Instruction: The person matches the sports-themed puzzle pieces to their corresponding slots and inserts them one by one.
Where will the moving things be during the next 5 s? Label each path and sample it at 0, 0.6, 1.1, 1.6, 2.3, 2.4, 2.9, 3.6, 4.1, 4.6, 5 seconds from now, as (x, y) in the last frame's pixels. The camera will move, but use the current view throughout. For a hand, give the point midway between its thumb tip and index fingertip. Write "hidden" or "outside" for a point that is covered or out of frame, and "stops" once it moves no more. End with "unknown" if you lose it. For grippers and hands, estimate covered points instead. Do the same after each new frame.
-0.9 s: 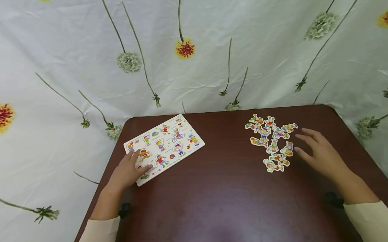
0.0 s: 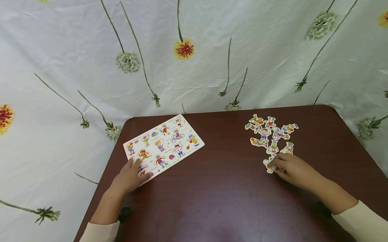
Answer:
white sports puzzle board: (164, 148) (166, 148) (178, 147) (190, 151) (208, 156) (210, 156) (222, 158) (226, 158) stops
tennis player puzzle piece: (270, 165) (270, 165) (269, 163) (266, 159) (258, 156) (256, 155) (252, 150) (251, 141) stops
left hand: (138, 167) (138, 168) (147, 169) (157, 169) (172, 171) (175, 171) (185, 171) (184, 169) unknown
right hand: (263, 168) (264, 168) (263, 167) (258, 163) (248, 155) (247, 154) (242, 149) (242, 140) stops

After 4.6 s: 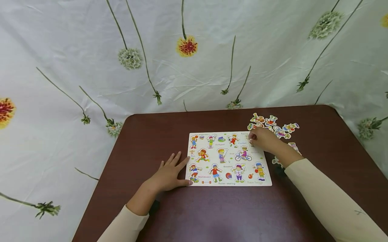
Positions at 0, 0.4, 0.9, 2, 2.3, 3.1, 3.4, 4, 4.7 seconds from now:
right hand: (242, 140) (242, 140) (247, 137) (273, 144) (274, 152) (273, 163) (273, 164) (276, 164) (268, 157)

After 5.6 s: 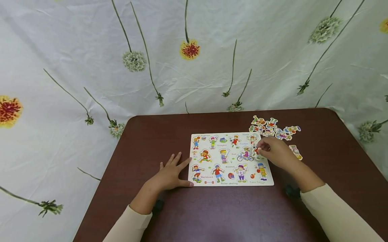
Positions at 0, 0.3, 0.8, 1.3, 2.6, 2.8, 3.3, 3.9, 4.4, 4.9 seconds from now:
soccer player puzzle piece: (256, 149) (248, 148) (239, 144) (235, 141) stops
right hand: (250, 150) (243, 147) (234, 143) (229, 140) (227, 140) (226, 140) (227, 138) (239, 132) (253, 130) (259, 138)

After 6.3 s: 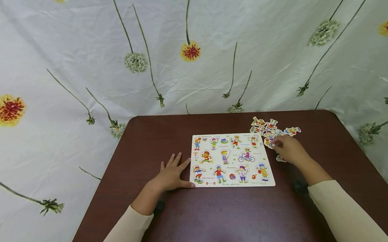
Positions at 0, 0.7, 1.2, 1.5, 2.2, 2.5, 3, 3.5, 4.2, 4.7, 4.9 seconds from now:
basketball player puzzle piece: (271, 144) (255, 142) (236, 142) (222, 141) (208, 141) (204, 141) (200, 144) stops
right hand: (263, 145) (247, 144) (228, 143) (214, 143) (200, 142) (197, 142) (192, 144) (192, 145) (192, 142) (200, 134) (205, 132)

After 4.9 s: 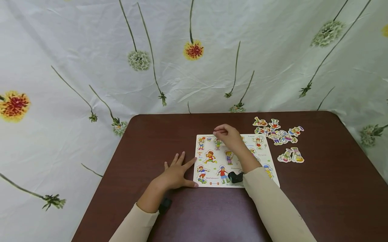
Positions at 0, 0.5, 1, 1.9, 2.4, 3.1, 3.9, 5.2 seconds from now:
baseball player puzzle piece: (275, 137) (275, 137) (275, 137) (275, 137) (273, 137) (274, 138) (269, 139) (247, 169)
right hand: (207, 131) (220, 127) (237, 126) (262, 131) (263, 135) (265, 137) (260, 138) (240, 170)

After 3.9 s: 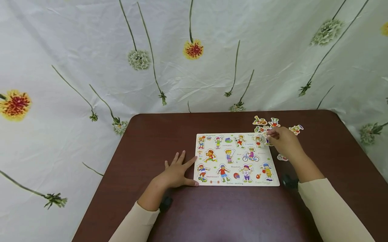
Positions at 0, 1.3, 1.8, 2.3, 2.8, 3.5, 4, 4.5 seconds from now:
baseball player puzzle piece: (269, 138) (247, 167) (246, 173) stops
right hand: (259, 137) (240, 168) (237, 174) (237, 174) (238, 170) (255, 150) (267, 144) (274, 149)

